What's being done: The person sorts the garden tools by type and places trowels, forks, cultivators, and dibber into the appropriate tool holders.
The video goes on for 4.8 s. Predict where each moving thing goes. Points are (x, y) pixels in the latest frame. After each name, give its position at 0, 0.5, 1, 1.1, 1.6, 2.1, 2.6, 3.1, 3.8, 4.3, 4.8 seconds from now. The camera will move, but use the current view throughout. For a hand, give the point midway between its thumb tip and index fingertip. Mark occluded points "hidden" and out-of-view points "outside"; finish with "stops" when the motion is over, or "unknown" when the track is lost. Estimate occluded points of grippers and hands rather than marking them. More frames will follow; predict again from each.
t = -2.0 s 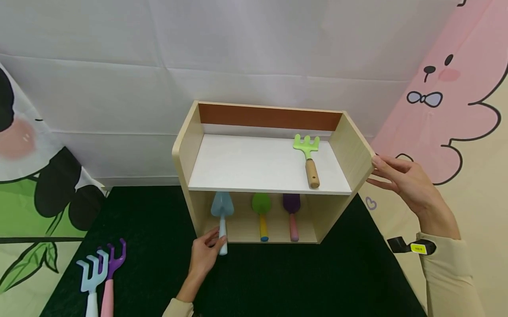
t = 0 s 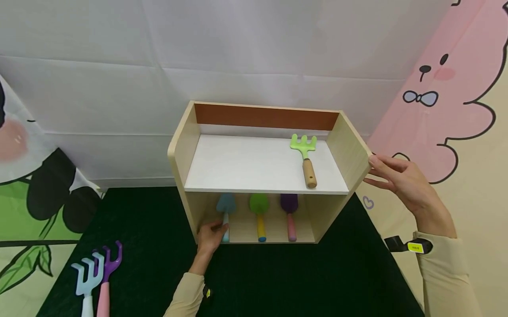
left hand: (218, 222) (218, 222) (214, 225) (214, 225) (211, 228) (201, 236) (192, 242) (179, 248) (163, 259) (150, 268) (134, 273)

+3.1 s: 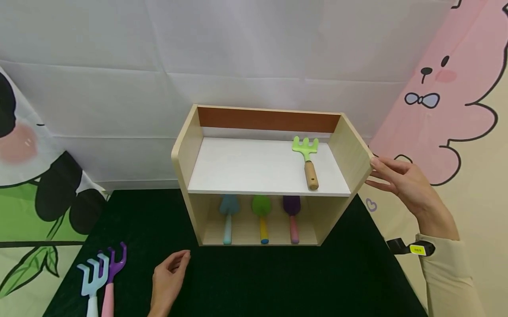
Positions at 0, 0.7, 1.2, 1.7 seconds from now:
left hand: (182, 249) (167, 260) (154, 269) (138, 274)

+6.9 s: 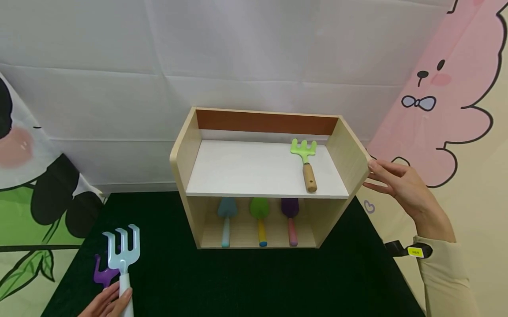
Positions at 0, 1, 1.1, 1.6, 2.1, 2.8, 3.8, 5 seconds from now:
light blue four-prong garden fork: (124, 270) (149, 260) (152, 258) (168, 255) (184, 244) (205, 221) (221, 189) (242, 168)
left hand: (119, 280) (140, 269) (143, 268) (159, 265) (176, 255) (196, 234) (213, 203) (235, 179)

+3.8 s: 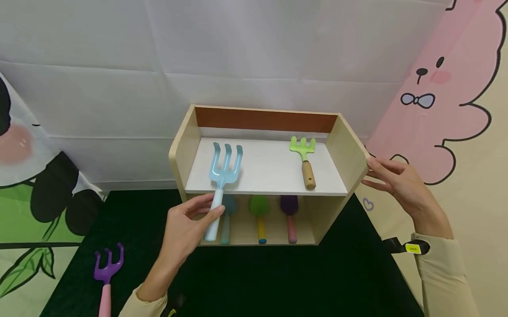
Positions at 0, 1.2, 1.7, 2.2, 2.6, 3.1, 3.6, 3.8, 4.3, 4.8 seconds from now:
light blue four-prong garden fork: (220, 187) (241, 166) (250, 163) (257, 159) (261, 158) (267, 160) stops
left hand: (212, 200) (234, 177) (243, 171) (252, 167) (256, 167) (262, 167) (265, 168) (265, 167) (257, 171) (253, 178)

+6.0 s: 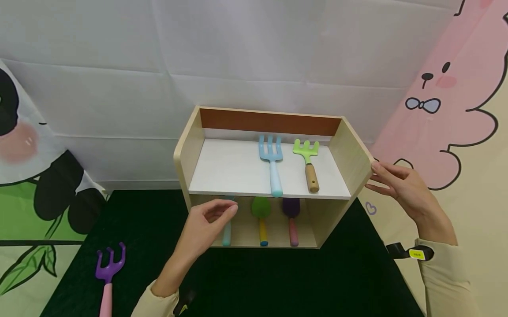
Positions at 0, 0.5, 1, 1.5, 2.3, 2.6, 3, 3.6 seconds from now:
left hand: (229, 206) (214, 216) (200, 227) (190, 238) (170, 252) (162, 257) (151, 265) (133, 272)

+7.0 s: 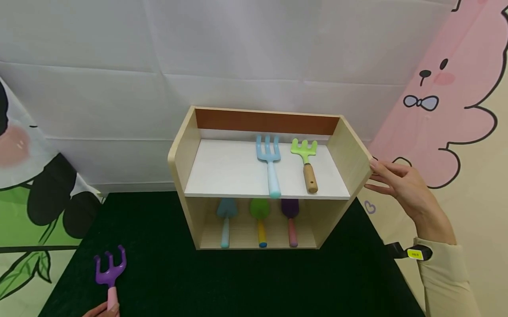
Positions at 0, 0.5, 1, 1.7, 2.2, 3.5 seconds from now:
purple cultivator with pink handle: hidden hidden (130, 273) (142, 267) (157, 265) (200, 235)

